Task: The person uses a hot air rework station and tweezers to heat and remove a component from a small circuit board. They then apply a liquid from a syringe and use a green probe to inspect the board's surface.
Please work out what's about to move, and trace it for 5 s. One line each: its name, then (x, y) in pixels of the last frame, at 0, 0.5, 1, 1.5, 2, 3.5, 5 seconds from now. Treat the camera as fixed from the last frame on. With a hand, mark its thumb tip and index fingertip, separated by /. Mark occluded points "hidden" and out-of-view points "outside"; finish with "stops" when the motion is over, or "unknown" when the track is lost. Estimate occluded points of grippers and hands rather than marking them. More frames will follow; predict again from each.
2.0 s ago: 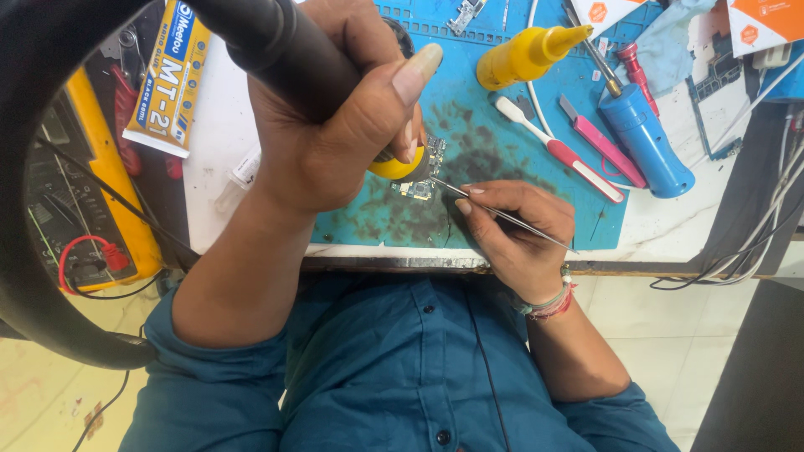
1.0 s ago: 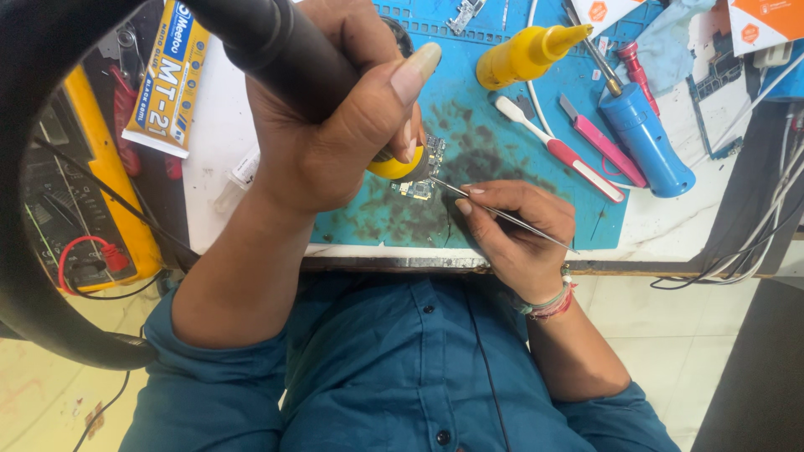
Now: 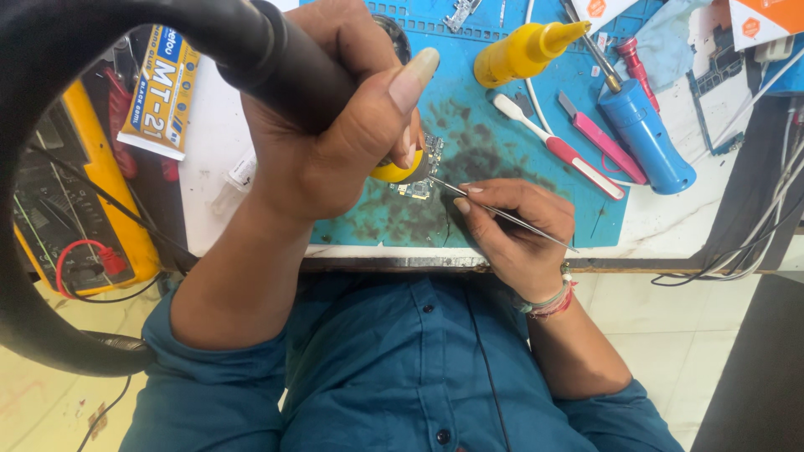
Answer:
black and yellow hot air gun: (320, 92) (321, 91) (321, 91) (321, 91) (319, 91) (250, 83) hidden
metal tweezers: (502, 213) (502, 213) (503, 214) (503, 213) (503, 213) (529, 196) (527, 205)
left hand: (415, 72)/(384, 111) (417, 74)/(386, 113) (414, 72)/(385, 115) (416, 72)/(387, 115) (414, 72)/(385, 115) (338, 51)/(332, 106) outside
right hand: (462, 204)/(472, 193) (463, 204)/(472, 193) (463, 204)/(474, 194) (465, 203)/(472, 193) (464, 203)/(473, 192) (494, 183)/(505, 173) (488, 192)/(502, 181)

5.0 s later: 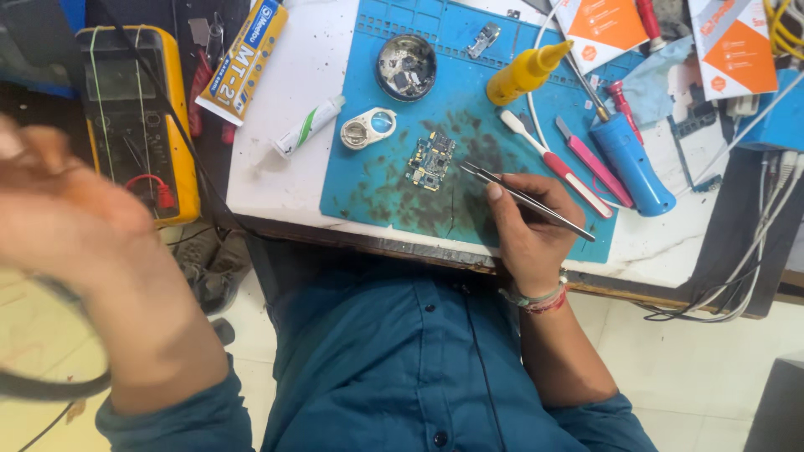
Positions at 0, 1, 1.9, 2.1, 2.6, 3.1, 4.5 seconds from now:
metal tweezers: (528, 201) (521, 201) (517, 205) (513, 205) (516, 215) (516, 215) (544, 186)
white magnifying loupe: (368, 128) (368, 128) (379, 128) (426, 172) (436, 180) (438, 180) (375, 120)
left hand: outside (18, 139)/(61, 129) (389, 151)/(368, 113) (431, 188)/(419, 151) (438, 199)/(431, 161) (439, 200)/(432, 162) outside/(83, 154)
right hand: (495, 188)/(507, 180) (488, 189)/(500, 179) (490, 194)/(501, 180) (487, 197)/(497, 185) (481, 199)/(493, 190) (477, 201)/(490, 190) (514, 178)/(529, 163)

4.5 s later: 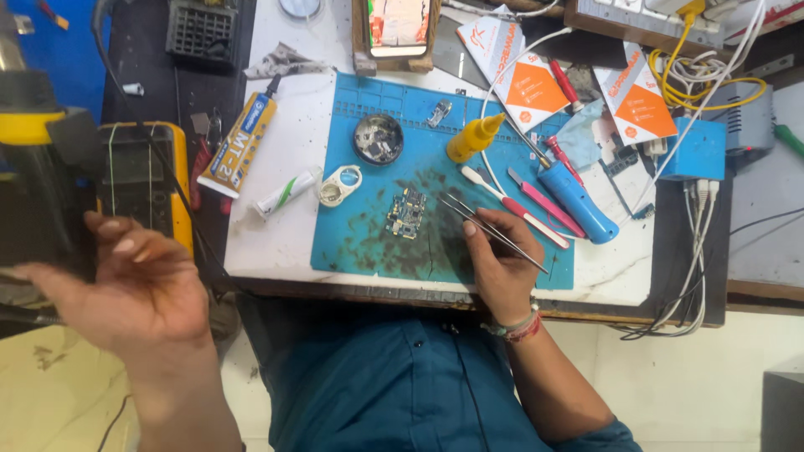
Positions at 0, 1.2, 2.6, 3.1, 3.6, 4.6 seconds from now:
black and yellow hot air gun: (44, 182) (231, 318) (277, 291) (270, 289) (312, 174) (319, 172)
metal tweezers: (495, 232) (491, 252) (487, 258) (489, 258) (479, 263) (472, 266)
left hand: (16, 275)/(101, 237) (209, 327)/(197, 320) (317, 284)/(291, 280) (310, 274)/(282, 275) (375, 151)/(358, 171) (369, 153)/(358, 173)
right hand: (470, 228)/(480, 215) (463, 243)/(469, 233) (462, 249)/(468, 239) (464, 248)/(469, 239) (452, 259)/(455, 249) (451, 263)/(453, 255)

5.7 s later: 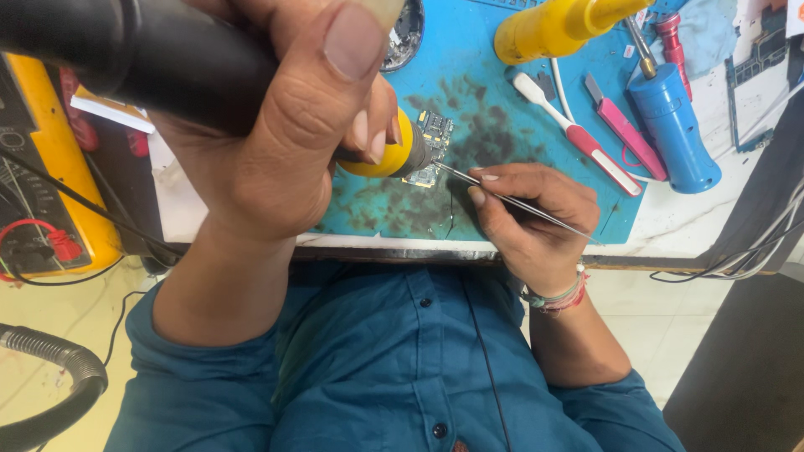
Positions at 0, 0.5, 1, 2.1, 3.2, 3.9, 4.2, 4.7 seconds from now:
black and yellow hot air gun: (239, 85) (240, 88) (240, 89) (284, 89) (336, 83) stops
left hand: (353, 39)/(328, 88) (355, 46)/(335, 92) (356, 48)/(335, 95) (420, 48)/(385, 111) (479, 62)/(437, 103) (481, 68)/(441, 107) (481, 64)/(438, 106) (486, 69)/(442, 104)

